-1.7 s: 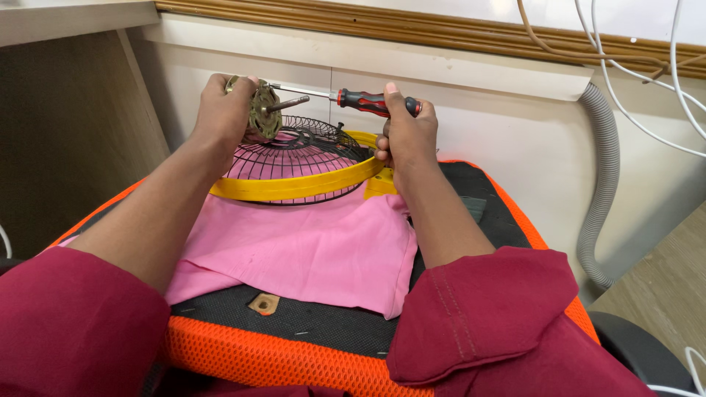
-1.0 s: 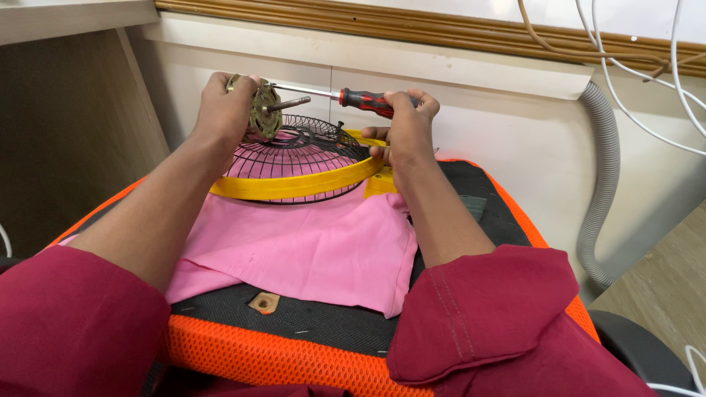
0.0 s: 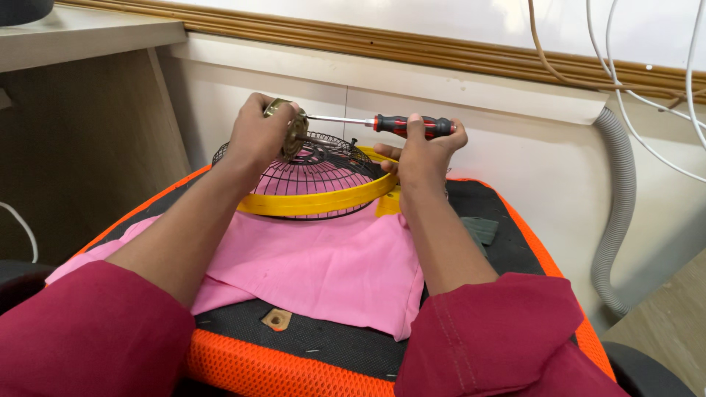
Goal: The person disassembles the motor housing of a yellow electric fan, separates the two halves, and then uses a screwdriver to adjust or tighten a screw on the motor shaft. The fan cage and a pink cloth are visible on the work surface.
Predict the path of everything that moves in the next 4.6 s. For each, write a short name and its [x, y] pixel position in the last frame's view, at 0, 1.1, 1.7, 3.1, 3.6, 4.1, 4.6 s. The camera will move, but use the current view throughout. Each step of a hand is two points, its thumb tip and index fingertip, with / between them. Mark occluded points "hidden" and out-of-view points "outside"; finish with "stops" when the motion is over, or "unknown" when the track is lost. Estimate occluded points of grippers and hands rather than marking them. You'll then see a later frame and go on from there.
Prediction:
right hand: [413, 118]/[446, 119] [406, 122]/[457, 119] [414, 120]/[464, 110] [413, 125]/[465, 122] [409, 126]/[459, 124] [410, 127]/[456, 124] [415, 128]/[455, 128]

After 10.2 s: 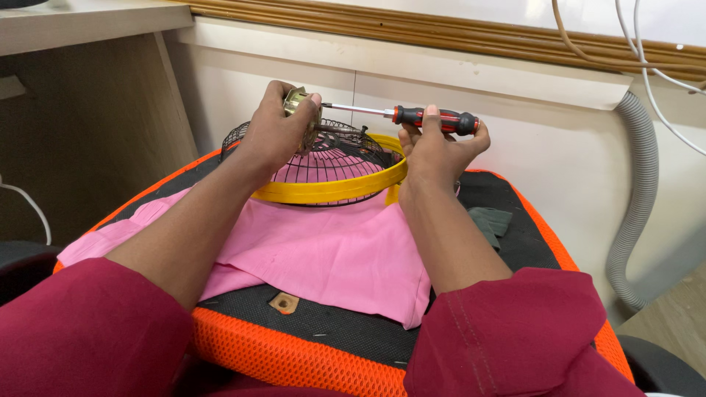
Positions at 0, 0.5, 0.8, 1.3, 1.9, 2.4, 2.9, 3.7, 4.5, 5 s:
right hand: [427, 112]/[475, 118] [425, 116]/[477, 114] [424, 116]/[475, 116] [425, 116]/[474, 113] [422, 115]/[475, 111] [419, 109]/[480, 106] [420, 116]/[478, 114] [423, 112]/[477, 111] [423, 114]/[478, 113] [424, 113]/[481, 106]

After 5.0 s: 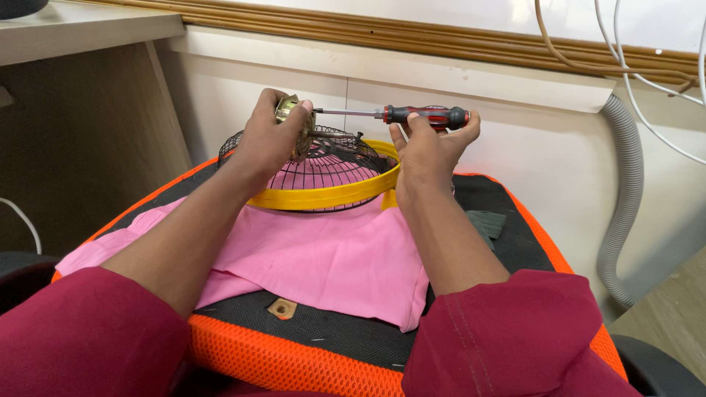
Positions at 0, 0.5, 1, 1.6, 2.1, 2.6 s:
left hand: [308, 103]/[293, 106] [307, 102]/[293, 106] [295, 94]/[293, 107] stops

